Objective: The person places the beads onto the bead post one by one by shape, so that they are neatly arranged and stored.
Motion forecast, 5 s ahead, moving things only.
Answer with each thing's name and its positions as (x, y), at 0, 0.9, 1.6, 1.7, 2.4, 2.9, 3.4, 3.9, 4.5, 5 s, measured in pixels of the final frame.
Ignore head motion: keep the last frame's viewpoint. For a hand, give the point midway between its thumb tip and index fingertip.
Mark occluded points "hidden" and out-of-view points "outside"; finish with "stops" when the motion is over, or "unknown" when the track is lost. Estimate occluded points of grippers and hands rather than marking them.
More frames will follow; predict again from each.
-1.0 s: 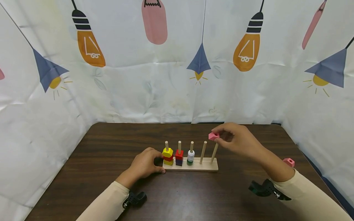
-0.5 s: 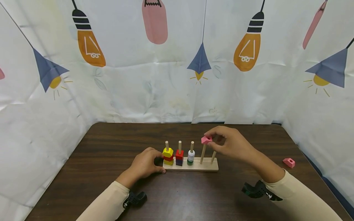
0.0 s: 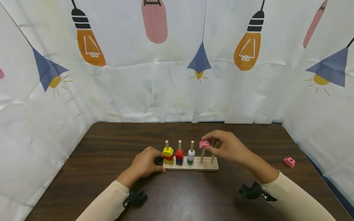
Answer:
pink wooden bead: (204, 144) (202, 158) (201, 161) stops
pink wooden bead: (289, 162) (289, 162) (289, 162) (289, 162) (289, 162) (289, 162) (289, 161) (287, 161) (264, 153) (248, 149)
right hand: (200, 146) (199, 161) (201, 162) (204, 161) (249, 155) (280, 156) (289, 162) (286, 162) (262, 155) (247, 151)

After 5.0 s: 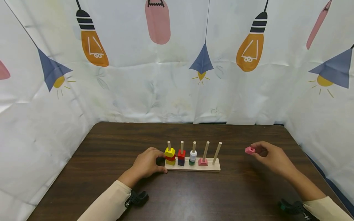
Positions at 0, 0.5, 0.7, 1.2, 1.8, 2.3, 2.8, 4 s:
pink wooden bead: (250, 150) (242, 147) (239, 146) (231, 140) (221, 137) (211, 139) (207, 142) (204, 158)
right hand: (249, 153) (241, 150) (238, 149) (231, 143) (219, 140) (209, 143) (205, 146) (202, 153)

